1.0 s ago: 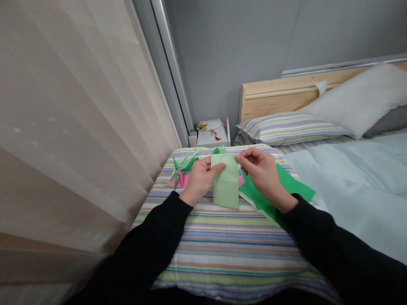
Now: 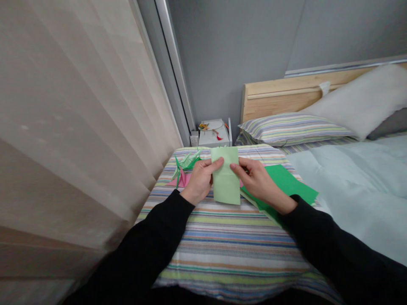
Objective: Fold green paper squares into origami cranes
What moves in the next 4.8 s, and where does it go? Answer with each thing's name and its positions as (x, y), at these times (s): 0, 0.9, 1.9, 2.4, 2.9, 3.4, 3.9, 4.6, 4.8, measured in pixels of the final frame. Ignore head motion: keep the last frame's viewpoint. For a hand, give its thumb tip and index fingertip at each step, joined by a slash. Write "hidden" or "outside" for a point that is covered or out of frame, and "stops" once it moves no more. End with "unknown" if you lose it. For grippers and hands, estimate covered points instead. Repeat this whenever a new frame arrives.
light green paper square: (226, 175) (226, 176) (226, 199) (238, 170) (233, 164) (226, 157) (228, 160) stops
left hand: (226, 159)/(226, 166) (210, 148)/(214, 154) (234, 175)/(229, 179) (227, 167)/(225, 171) (227, 169)/(222, 146) (226, 160)/(223, 163) (223, 157)/(220, 165) (225, 160)/(221, 163) (224, 161)/(219, 164)
right hand: (230, 165)/(233, 176) (229, 165)/(233, 178) (232, 168)/(235, 173) (253, 148)/(254, 154) unknown

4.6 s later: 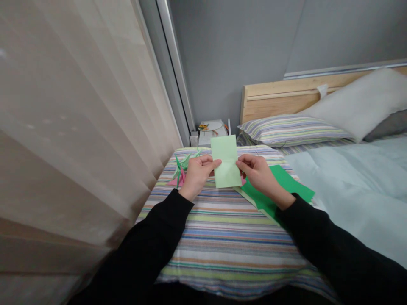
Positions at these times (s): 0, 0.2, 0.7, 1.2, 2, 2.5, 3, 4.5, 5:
light green paper square: (226, 161) (225, 161) (224, 160) (225, 165) (221, 174) (221, 173) (220, 172) (226, 158) (228, 163)
left hand: (225, 161)/(221, 163) (224, 161)/(219, 164) (223, 159)/(219, 163) (221, 156)/(220, 161) (209, 150)/(207, 153) (213, 152)/(209, 156) (204, 154)/(203, 153) (222, 158)/(216, 165) (233, 171)/(226, 173)
right hand: (234, 162)/(236, 170) (237, 158)/(237, 165) (235, 161)/(237, 165) (232, 165)/(237, 171) (228, 178)/(237, 183) (228, 177)/(238, 182) (228, 177)/(235, 182) (235, 163)/(238, 167) (235, 159)/(239, 161)

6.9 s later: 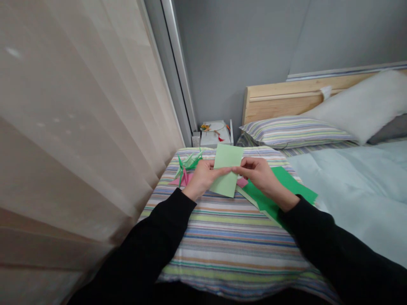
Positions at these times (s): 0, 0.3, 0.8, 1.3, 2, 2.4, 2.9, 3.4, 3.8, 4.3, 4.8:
light green paper square: (226, 170) (228, 176) (222, 165) (226, 169) (235, 160) (233, 160) (233, 161) (221, 167) (230, 165) (227, 161) (235, 166)
left hand: (233, 170)/(230, 168) (235, 175)/(231, 175) (229, 165)/(229, 164) (220, 153)/(221, 159) (228, 161)/(230, 157) (228, 162)/(228, 157) (228, 161)/(228, 158) (231, 170)/(226, 167) (224, 164)/(223, 161) (223, 163)/(221, 160) (213, 159)/(226, 159)
right hand: (232, 168)/(240, 173) (235, 163)/(242, 171) (239, 157)/(240, 161) (233, 167)/(238, 171) (238, 156)/(243, 162) (238, 156)/(243, 164) (238, 156)/(242, 164) (228, 170)/(226, 171) (240, 165)/(239, 161) (239, 161)/(241, 159) (259, 150)/(243, 160)

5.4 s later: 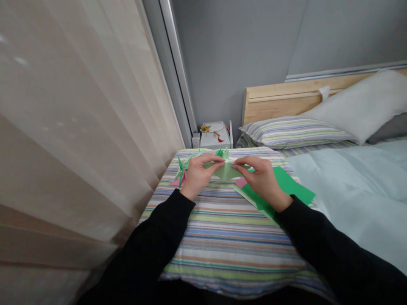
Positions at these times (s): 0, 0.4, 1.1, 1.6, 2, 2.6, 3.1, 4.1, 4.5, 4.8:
left hand: (225, 163)/(225, 162) (229, 165)/(229, 167) (227, 164)/(228, 166) (231, 167)/(231, 168) (229, 164)/(229, 165) (229, 168)/(237, 163) (231, 166)/(237, 161) (228, 160)/(230, 162) (233, 167)/(233, 171) (232, 165)/(233, 169)
right hand: (233, 165)/(233, 168) (234, 167)/(231, 169) (234, 166)/(231, 170) (234, 168)/(233, 172) (235, 166)/(235, 171) (236, 164)/(235, 167) (235, 165)/(238, 167) (237, 159)/(244, 162) (235, 162)/(244, 158) (235, 162)/(241, 158)

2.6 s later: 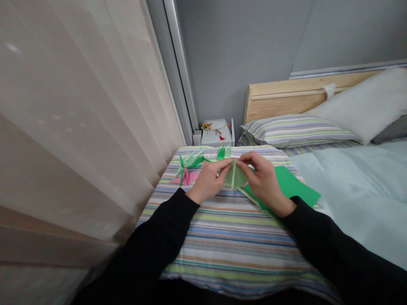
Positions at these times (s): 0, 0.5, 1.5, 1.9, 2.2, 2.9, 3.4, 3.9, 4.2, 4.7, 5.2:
light green paper square: (234, 174) (234, 167) (237, 167) (238, 172) (238, 172) (239, 170) (240, 169) (239, 169) (240, 171) (241, 176) (244, 170)
left hand: (231, 167)/(240, 161) (235, 164)/(240, 159) (231, 158)/(233, 160) (236, 165)/(236, 169) (235, 164)/(236, 167) (231, 161)/(229, 163) (232, 162)/(229, 162) (229, 159)/(228, 161) (232, 162)/(231, 165) (237, 168)/(234, 172) (239, 174)/(232, 176)
right hand: (239, 163)/(238, 165) (238, 163)/(241, 165) (240, 158)/(248, 160) (239, 160)/(247, 156) (239, 161)/(244, 156) (242, 157)/(244, 158) (243, 155)/(246, 157) (244, 155)/(246, 157) (243, 156)/(245, 158) (240, 160)/(241, 163) (240, 160)/(245, 160)

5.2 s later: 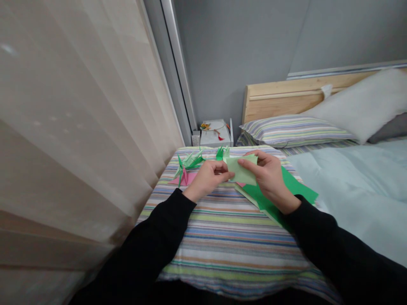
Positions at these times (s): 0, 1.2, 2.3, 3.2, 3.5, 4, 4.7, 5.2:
light green paper square: (242, 170) (234, 175) (236, 169) (229, 167) (232, 157) (231, 158) (225, 167) (232, 160)
left hand: (238, 174)/(230, 177) (236, 167)/(228, 170) (234, 176)/(239, 158) (220, 161)/(215, 148) (216, 153)/(205, 140) (225, 161)/(224, 154) (228, 161)/(226, 160) (226, 162)/(223, 148)
right hand: (238, 160)/(244, 160) (235, 164)/(239, 166) (236, 166)/(244, 149) (239, 166)/(241, 153) (243, 157)/(250, 151) (237, 161)/(240, 152) (229, 168)/(230, 166) (233, 166)/(232, 166)

